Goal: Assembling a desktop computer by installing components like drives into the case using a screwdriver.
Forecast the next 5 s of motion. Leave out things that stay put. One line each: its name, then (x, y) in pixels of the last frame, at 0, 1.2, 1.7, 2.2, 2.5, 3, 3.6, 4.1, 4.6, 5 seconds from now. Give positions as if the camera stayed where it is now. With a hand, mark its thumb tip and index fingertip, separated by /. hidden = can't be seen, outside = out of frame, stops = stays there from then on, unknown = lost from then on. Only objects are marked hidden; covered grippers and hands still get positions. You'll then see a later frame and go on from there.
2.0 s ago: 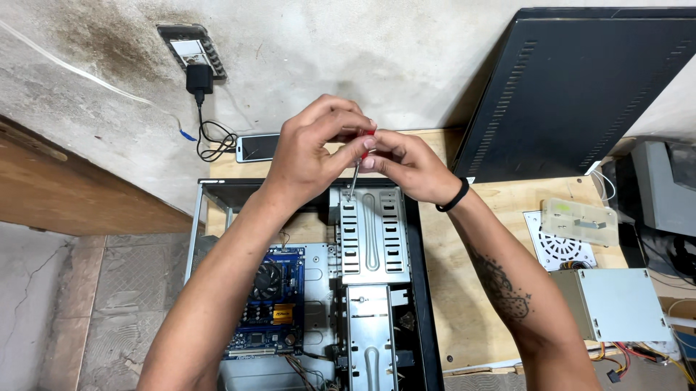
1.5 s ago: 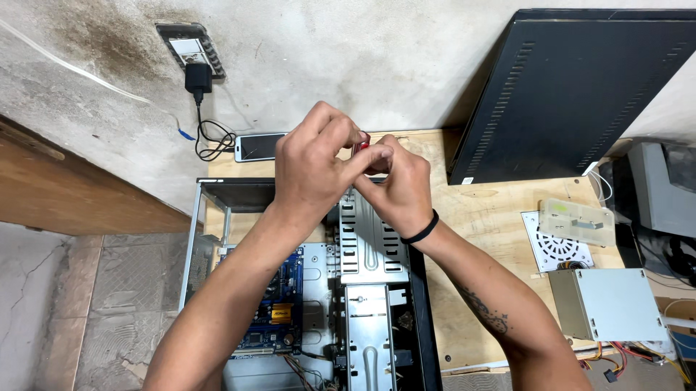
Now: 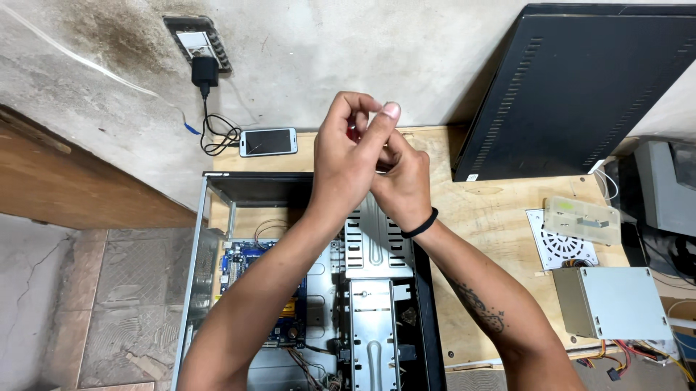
red-handled screwdriver: (353, 135) (353, 144) hidden hidden hidden hidden (489, 183) (520, 230) (388, 150) (376, 152)
left hand: (395, 116)/(382, 118) (364, 112)/(371, 133) (345, 109)/(342, 147) (372, 110)/(357, 142) (376, 126)/(350, 151) (391, 132)/(367, 151) (344, 234)/(349, 209) (338, 218)/(340, 208) (330, 209)/(341, 187) (328, 210)/(341, 191)
right hand: (358, 159)/(370, 147) (349, 165)/(357, 155) (345, 167)/(345, 159) (349, 161)/(359, 159) (351, 162)/(363, 164) (357, 163)/(370, 163) (483, 188)/(483, 172) (520, 231)/(520, 212) (377, 148)/(386, 141) (362, 156)/(368, 149)

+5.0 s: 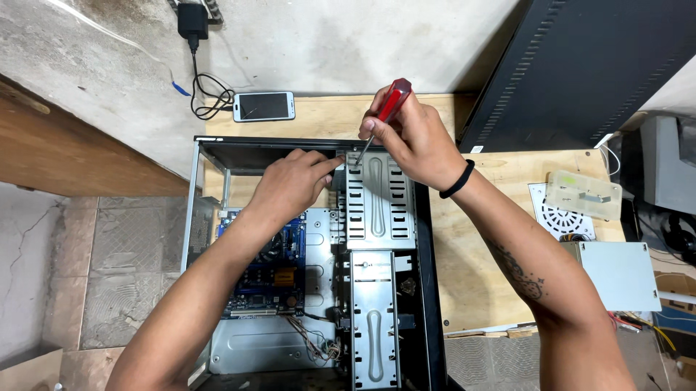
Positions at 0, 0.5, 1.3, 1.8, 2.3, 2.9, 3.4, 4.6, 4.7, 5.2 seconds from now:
red-handled screwdriver: (383, 116) (371, 107) hidden hidden (366, 108) (372, 115) (378, 106) (442, 165) (411, 201) (406, 238)
left hand: (328, 179)/(342, 159) (354, 83)/(363, 55) (413, 45)/(383, 102) (413, 82)/(412, 77) (390, 92)/(379, 78) (383, 81)/(420, 58) (407, 85)/(371, 69) (388, 205)/(373, 198) (393, 210)/(368, 206) (383, 244)/(370, 268)
right hand: (368, 119)/(374, 112) (356, 128)/(362, 127) (362, 131)/(351, 130) (387, 127)/(402, 141) (369, 106)/(362, 102) (381, 99)/(374, 90) (370, 123)/(377, 92) (427, 180)/(427, 171) (398, 212)/(407, 202) (393, 256)/(426, 256)

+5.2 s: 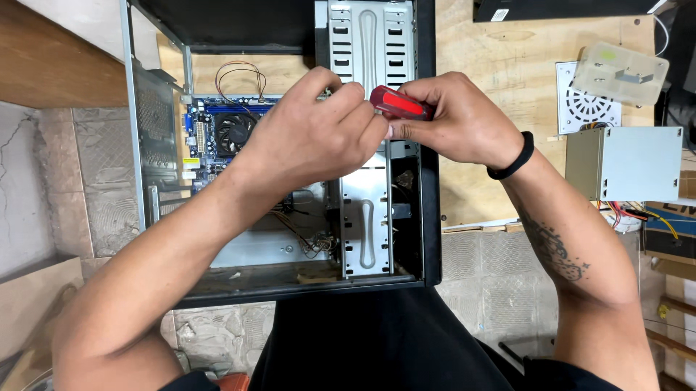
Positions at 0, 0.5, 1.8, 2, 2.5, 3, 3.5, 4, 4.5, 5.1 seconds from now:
red-handled screwdriver: (399, 104) (425, 104) (396, 135) (396, 133) (396, 140) (394, 137) (393, 135) (393, 133) (403, 124) (422, 109)
left hand: (367, 99)/(351, 134) (312, 168)/(322, 157) (341, 167)/(344, 177) (339, 166)/(344, 177) (342, 165)/(335, 178) (341, 166)/(339, 176) (342, 167)/(338, 175) (339, 165)/(338, 174) (332, 167)/(325, 175) (333, 162)/(333, 179)
right hand: (382, 129)/(422, 125) (408, 131)/(413, 129) (364, 157)/(370, 154) (366, 152)/(370, 152) (364, 152)/(363, 147) (366, 150)/(371, 146) (370, 141)/(381, 144) (368, 142)/(378, 143) (412, 73)/(391, 52) (418, 117)/(413, 101)

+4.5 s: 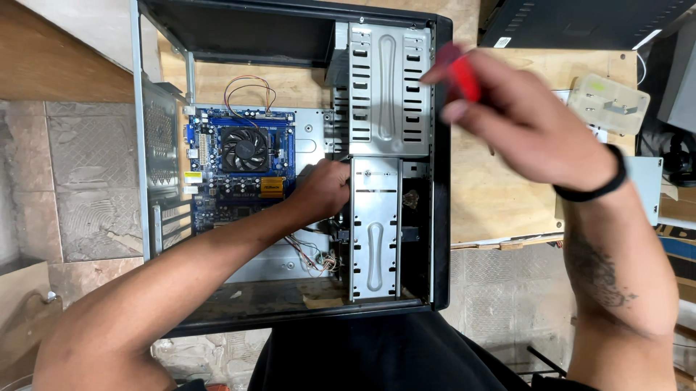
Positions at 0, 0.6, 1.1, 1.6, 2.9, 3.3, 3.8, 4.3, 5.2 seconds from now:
red-handled screwdriver: (427, 153) (458, 146) (449, 148) (451, 147) (445, 154) (453, 150) (513, 131) (515, 132) (488, 150)
left hand: (341, 184)/(336, 193) (344, 180)/(344, 197) (347, 179)/(347, 197) (351, 179)/(347, 198) (349, 177)/(346, 198) (350, 183)/(346, 197) (370, 183)/(372, 165) (370, 178)/(373, 174) (342, 169)/(337, 168)
right hand: (452, 112)/(429, 88) (454, 154)/(449, 137) (440, 159)/(434, 143) (443, 159)/(437, 144) (437, 165)/(434, 149) (449, 159)/(443, 144) (529, 133)/(520, 112) (539, 129)/(531, 106) (489, 162)/(480, 144)

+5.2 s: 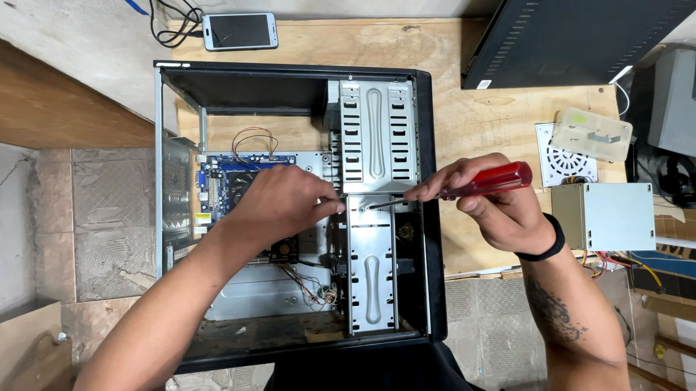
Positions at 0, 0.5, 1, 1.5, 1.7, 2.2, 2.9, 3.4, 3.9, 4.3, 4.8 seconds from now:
red-handled screwdriver: (457, 190) (436, 194) (433, 195) (425, 196) (424, 195) (419, 196) (414, 215) (417, 213) (421, 210) (424, 207) (400, 203)
left hand: (336, 207)/(332, 206) (347, 223)/(344, 229) (345, 218)/(343, 231) (344, 218)/(342, 231) (344, 217)/(341, 230) (344, 218)/(341, 232) (341, 219)/(342, 227) (450, 227)/(424, 204) (427, 237)/(439, 236) (445, 250)/(440, 238) (344, 191)/(336, 181)
right hand: (458, 200)/(449, 185) (433, 204)/(426, 191) (430, 204)/(422, 192) (421, 207)/(413, 196) (419, 206)/(411, 195) (415, 207)/(408, 196) (390, 225)/(417, 205) (373, 189)/(392, 196) (399, 223)/(426, 227) (388, 213)/(406, 209) (383, 212)/(377, 202)

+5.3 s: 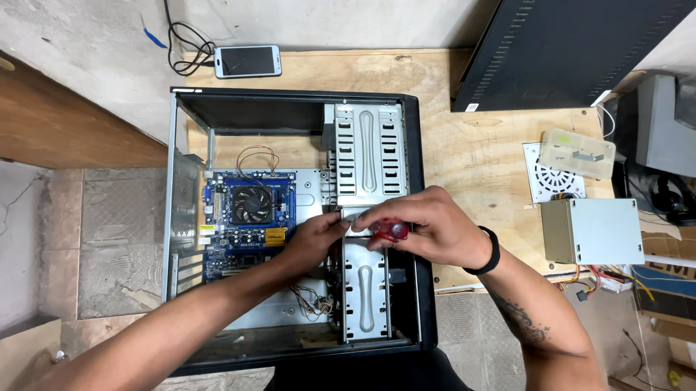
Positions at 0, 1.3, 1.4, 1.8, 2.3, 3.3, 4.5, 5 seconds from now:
red-handled screwdriver: (384, 228) (364, 234) (363, 232) (358, 224) (367, 235) (391, 223) (380, 219) (382, 249)
right hand: (370, 242)/(360, 226) (378, 274)/(404, 281) (368, 265)/(406, 265) (371, 226)/(397, 245) (392, 270)/(367, 286) (394, 236)/(392, 207) (375, 225)/(377, 204) (408, 263)/(379, 282)

